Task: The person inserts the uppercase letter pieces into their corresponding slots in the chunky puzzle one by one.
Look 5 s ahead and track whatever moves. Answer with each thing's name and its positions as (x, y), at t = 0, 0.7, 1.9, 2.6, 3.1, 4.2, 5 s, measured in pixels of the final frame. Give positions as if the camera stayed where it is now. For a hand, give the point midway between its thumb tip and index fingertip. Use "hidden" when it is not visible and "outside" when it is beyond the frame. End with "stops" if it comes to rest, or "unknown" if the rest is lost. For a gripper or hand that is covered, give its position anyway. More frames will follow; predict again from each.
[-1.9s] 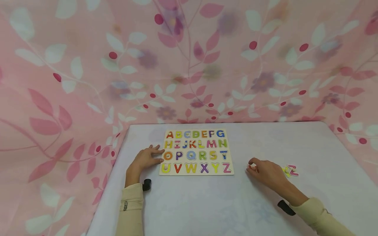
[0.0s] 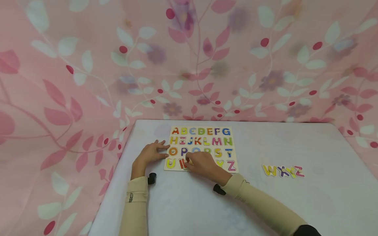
yellow letter W piece: (270, 170) (270, 170) (270, 170) (270, 169) (271, 169) (214, 161) (195, 164)
right hand: (185, 164) (181, 164) (232, 163) (269, 169) (271, 173) (212, 164) (193, 167)

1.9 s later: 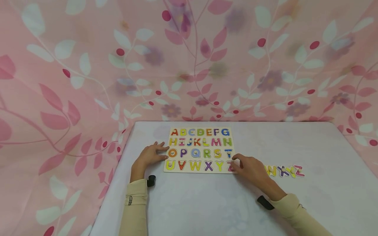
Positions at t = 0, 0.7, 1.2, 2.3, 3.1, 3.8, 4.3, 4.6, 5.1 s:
yellow letter W piece: (271, 170) (270, 169) (271, 169) (213, 162) (194, 166) stops
right hand: (231, 164) (269, 169) (271, 173) (211, 165) (193, 168) (194, 166) (212, 165) (231, 164) (266, 166)

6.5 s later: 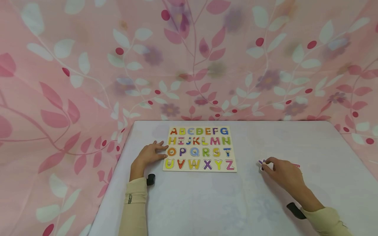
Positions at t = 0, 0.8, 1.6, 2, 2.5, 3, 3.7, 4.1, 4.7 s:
purple letter X piece: (264, 165) (215, 166) (207, 164) stops
yellow letter Y piece: (289, 169) (289, 169) (289, 169) (289, 169) (289, 169) (289, 169) (289, 168) (285, 167) (248, 161)
right hand: (264, 167) (213, 168) (206, 166) (207, 167) (231, 161) (270, 161) (291, 171) (288, 170) (250, 164)

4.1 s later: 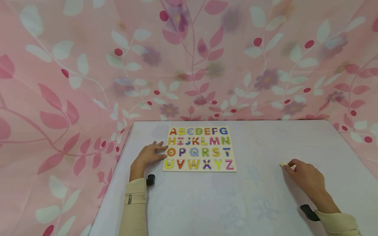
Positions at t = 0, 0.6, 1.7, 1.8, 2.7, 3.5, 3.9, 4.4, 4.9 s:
yellow letter Y piece: (285, 166) (248, 161) (217, 163) stops
pink letter Z piece: (295, 168) (295, 168) (295, 168) (295, 168) (295, 168) (295, 168) (297, 167) (289, 164) (256, 160)
right hand: (287, 169) (249, 163) (216, 165) (217, 166) (232, 162) (289, 163) (298, 170) (290, 168) (255, 162)

